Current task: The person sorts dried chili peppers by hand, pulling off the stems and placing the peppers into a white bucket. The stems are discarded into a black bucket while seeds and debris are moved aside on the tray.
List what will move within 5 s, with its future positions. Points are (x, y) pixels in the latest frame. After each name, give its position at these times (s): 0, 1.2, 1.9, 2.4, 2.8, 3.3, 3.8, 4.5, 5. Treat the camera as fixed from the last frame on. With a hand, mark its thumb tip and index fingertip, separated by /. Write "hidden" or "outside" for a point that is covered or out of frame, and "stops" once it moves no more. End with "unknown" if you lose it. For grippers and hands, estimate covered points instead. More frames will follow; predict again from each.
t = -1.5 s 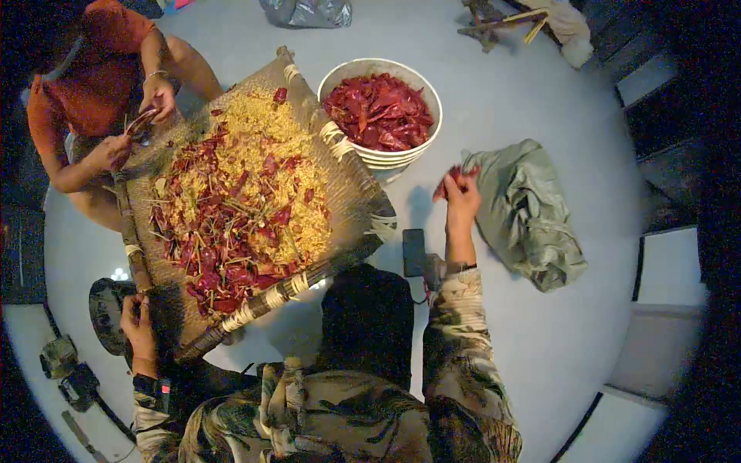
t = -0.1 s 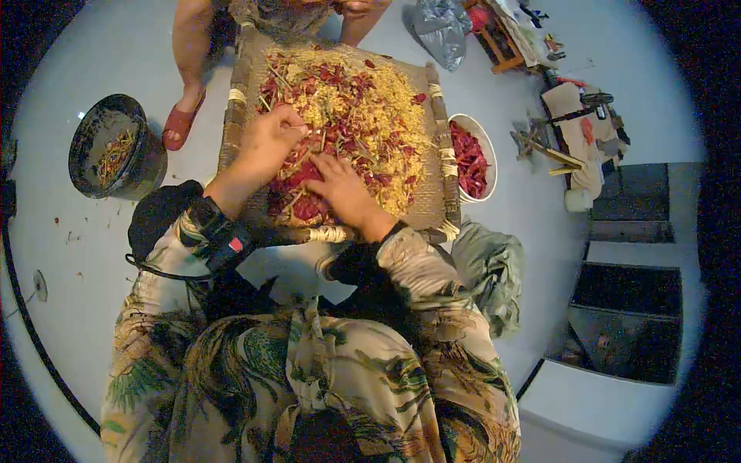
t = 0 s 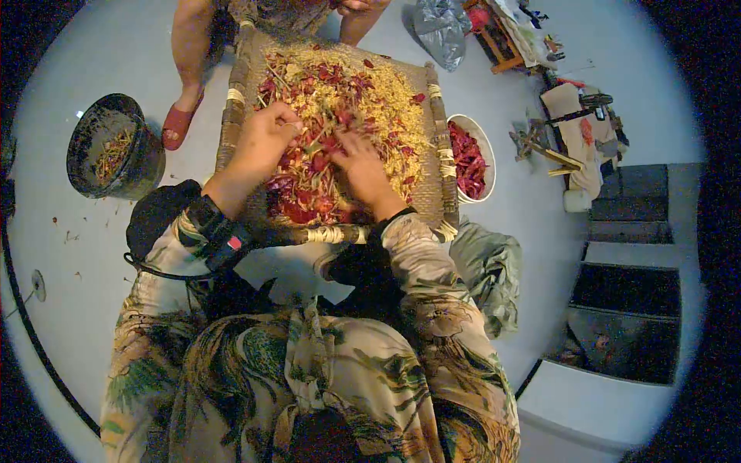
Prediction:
dried red chili pepper: hidden (382, 133) (362, 140) (354, 152) (352, 154) (345, 159) (348, 163) (357, 156) (417, 144)
bunch of chili stems: hidden hidden hidden hidden hidden (327, 148) (335, 163) (329, 128) (310, 133)
left hand: (299, 126)/(294, 127) (358, 157)/(354, 143) (338, 141)/(336, 133) (343, 150)/(341, 146) (345, 150)/(339, 147) (336, 147)/(334, 149) (332, 152)/(336, 156) (319, 124)/(325, 124) (315, 112)/(321, 114)
right hand: (342, 168)/(335, 157) (374, 149)/(370, 144) (367, 152)/(389, 124) (348, 161)/(356, 146) (346, 165)/(350, 158) (344, 170)/(345, 162) (349, 176)/(345, 162) (362, 163)/(354, 155) (411, 142)/(416, 137)

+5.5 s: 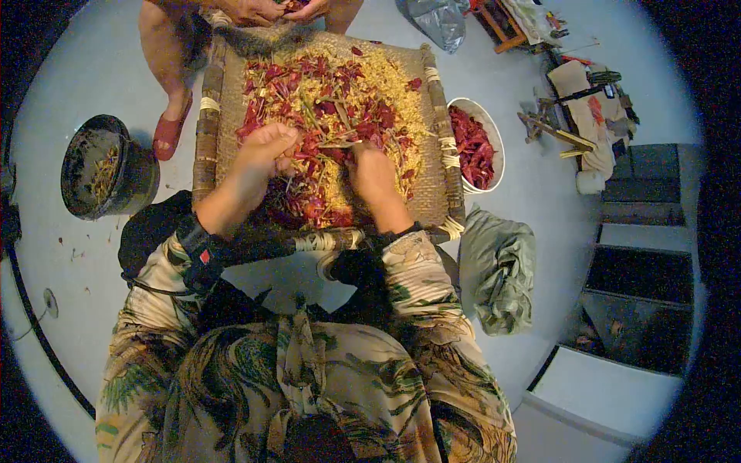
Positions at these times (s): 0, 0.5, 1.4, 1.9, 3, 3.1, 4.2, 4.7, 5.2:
dried red chili pepper: (386, 154) (356, 176) hidden hidden hidden hidden hidden hidden hidden
dried red chili pepper: (335, 153) (339, 127) (341, 159) (333, 152) (334, 158) (332, 161) (324, 167) (337, 169) (397, 140)
bunch of chili stems: hidden hidden hidden hidden hidden hidden hidden (320, 172) (284, 126)
left hand: (293, 134)/(296, 141) (331, 162)/(321, 158) (317, 156)/(309, 155) (320, 160)/(316, 143) (314, 163)/(311, 160) (314, 166)/(312, 165) (317, 174)/(316, 177) (313, 172)/(317, 171) (275, 127)/(277, 131)
right hand: (354, 159)/(358, 151) (348, 141)/(342, 146) (328, 167)/(325, 152) (335, 156)/(334, 155) (330, 166)/(325, 162) (325, 170)/(322, 166) (334, 175)/(328, 173) (336, 175)/(329, 170) (394, 142)/(388, 136)

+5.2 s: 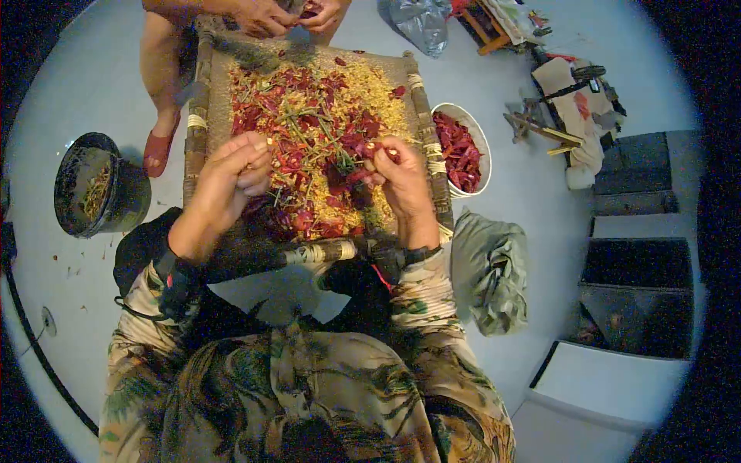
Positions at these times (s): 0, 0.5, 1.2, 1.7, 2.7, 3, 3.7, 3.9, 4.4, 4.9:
dried red chili pepper: (375, 152) (437, 137) hidden hidden hidden hidden hidden hidden hidden hidden
dried red chili pepper: hidden hidden hidden (334, 155) (314, 166) (319, 168) (313, 168) (313, 168) (313, 169) (311, 175)
bunch of chili stems: (267, 142) (280, 147) (277, 153) (275, 157) (297, 165) (293, 157) (286, 156) (280, 154) (283, 157) (284, 161)
left hand: (259, 144)/(262, 147) (287, 158)/(297, 143) (282, 141)/(282, 152) (293, 157)/(293, 164) (300, 168)/(293, 166) (299, 160)/(291, 158) (298, 161)/(292, 159) (298, 159)/(293, 161) (303, 163)/(298, 163) (289, 151)/(286, 163)
right hand: (377, 152)/(370, 146) (430, 140)/(431, 130) (385, 159)/(389, 154) (334, 159)/(340, 170) (313, 178)/(319, 143) (314, 176)/(319, 153) (314, 170)/(307, 165) (314, 170)/(308, 168) stops

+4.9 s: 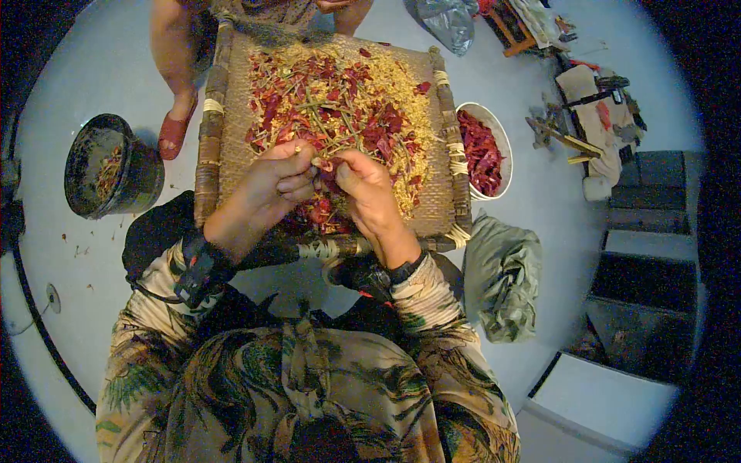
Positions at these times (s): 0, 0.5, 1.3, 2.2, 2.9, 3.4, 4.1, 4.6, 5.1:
dried red chili pepper: (331, 169) (393, 147) hidden hidden hidden hidden hidden hidden hidden
dried red chili pepper: hidden hidden (392, 117) (335, 168) (328, 170) (360, 165) hidden hidden hidden
dried red chili pepper: hidden hidden hidden (378, 137) (378, 137) (378, 137) (378, 137) (376, 138) (345, 153)
bunch of chili stems: (303, 153) (257, 108) (294, 132) hidden hidden (259, 110) (280, 125) (294, 136) (298, 145)
left hand: (309, 143)/(305, 155) (244, 100)/(257, 104) (310, 136)/(308, 139) (327, 156)/(322, 156) (315, 148)/(315, 162) (272, 110)/(277, 117) (295, 128)/(300, 130) (311, 143)/(313, 143) (333, 143)/(329, 143)
right hand: (333, 168)/(323, 164) (403, 144)/(392, 148) (393, 127)/(399, 110) (340, 169)/(328, 171) (334, 176)/(328, 169) (357, 160)/(351, 157) (461, 131)/(456, 129) (384, 148)/(391, 141) (358, 165)/(356, 158)

